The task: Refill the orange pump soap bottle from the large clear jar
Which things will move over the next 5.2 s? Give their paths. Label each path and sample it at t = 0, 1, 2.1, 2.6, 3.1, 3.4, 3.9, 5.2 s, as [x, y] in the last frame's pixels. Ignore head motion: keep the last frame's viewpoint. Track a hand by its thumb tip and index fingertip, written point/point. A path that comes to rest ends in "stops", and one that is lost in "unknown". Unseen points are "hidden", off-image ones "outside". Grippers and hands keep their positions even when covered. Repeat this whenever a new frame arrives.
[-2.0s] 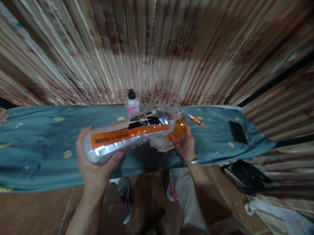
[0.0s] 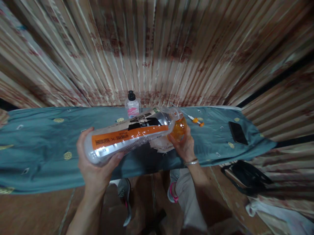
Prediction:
left hand: [123, 153]/[90, 128] [122, 154]/[91, 129] [122, 153]/[91, 128] [122, 153]/[90, 129] [119, 149]/[90, 129] [119, 149]/[91, 130] [118, 148]/[91, 130] [116, 149]/[87, 131]

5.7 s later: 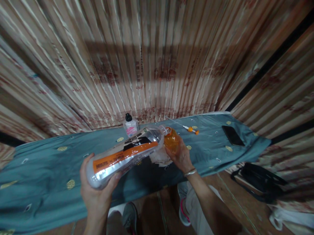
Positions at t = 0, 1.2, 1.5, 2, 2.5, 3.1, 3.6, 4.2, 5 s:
large clear jar with orange and silver label: [126, 155] [127, 155] [128, 155] [130, 154] [132, 153] [133, 152] [134, 153] [134, 152] [139, 151]
left hand: [119, 168]/[91, 155] [119, 169]/[93, 155] [121, 169]/[94, 155] [122, 171]/[96, 155] [126, 169]/[99, 155] [127, 169]/[100, 154] [128, 169]/[101, 155] [127, 169]/[102, 156] [132, 168]/[108, 154]

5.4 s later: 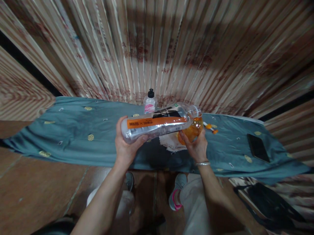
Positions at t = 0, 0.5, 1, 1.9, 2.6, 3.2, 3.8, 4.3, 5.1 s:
left hand: [147, 136]/[127, 118] [148, 136]/[126, 117] [149, 140]/[124, 117] [147, 140]/[129, 121] [145, 142]/[125, 119] [145, 140]/[125, 119] [144, 139]/[124, 118] [146, 138]/[125, 118] [147, 137]/[126, 118]

